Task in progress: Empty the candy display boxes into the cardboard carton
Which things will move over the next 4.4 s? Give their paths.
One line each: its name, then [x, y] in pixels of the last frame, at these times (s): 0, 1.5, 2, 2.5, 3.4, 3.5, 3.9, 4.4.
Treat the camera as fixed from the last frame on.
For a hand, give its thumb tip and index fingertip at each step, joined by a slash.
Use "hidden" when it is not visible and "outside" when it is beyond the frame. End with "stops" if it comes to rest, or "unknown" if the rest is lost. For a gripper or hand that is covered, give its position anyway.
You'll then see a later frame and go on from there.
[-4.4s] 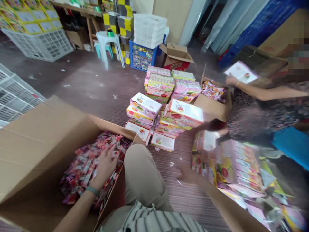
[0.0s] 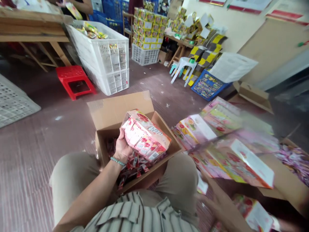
orange grapefruit candy display box: [146, 136] [168, 124] [195, 148] hidden hidden hidden hidden hidden
green guava candy display box: [181, 151] [181, 151] [181, 151] [181, 151] [172, 146] stops
left hand: [121, 129]/[131, 124] [131, 118]/[142, 116] [154, 136]/[154, 133] [180, 153]/[182, 149] [173, 155]/[174, 151] stops

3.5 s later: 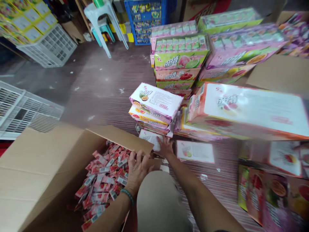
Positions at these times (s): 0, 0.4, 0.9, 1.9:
left hand: [149, 163]/[148, 156] [150, 163]/[148, 155] [150, 163]/[149, 154] [145, 174]/[143, 147]
right hand: [154, 151]/[158, 136] [157, 154]/[158, 135] [162, 157]/[157, 138] outside/[228, 169]

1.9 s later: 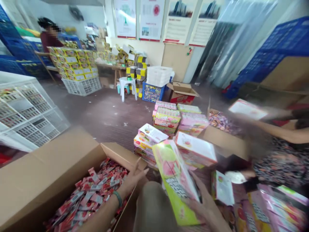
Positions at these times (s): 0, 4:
left hand: [146, 172]/[144, 161] [129, 200]/[130, 192]
right hand: [184, 197]/[187, 170] [185, 225]/[189, 218]

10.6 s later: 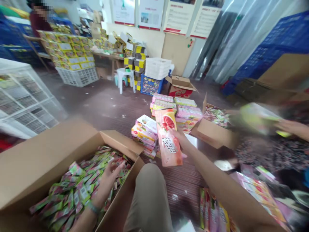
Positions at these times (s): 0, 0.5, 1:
orange grapefruit candy display box: [169, 137] [107, 181] [71, 190]
left hand: [123, 164]/[119, 160] [105, 179]/[107, 162] [47, 192]/[74, 175]

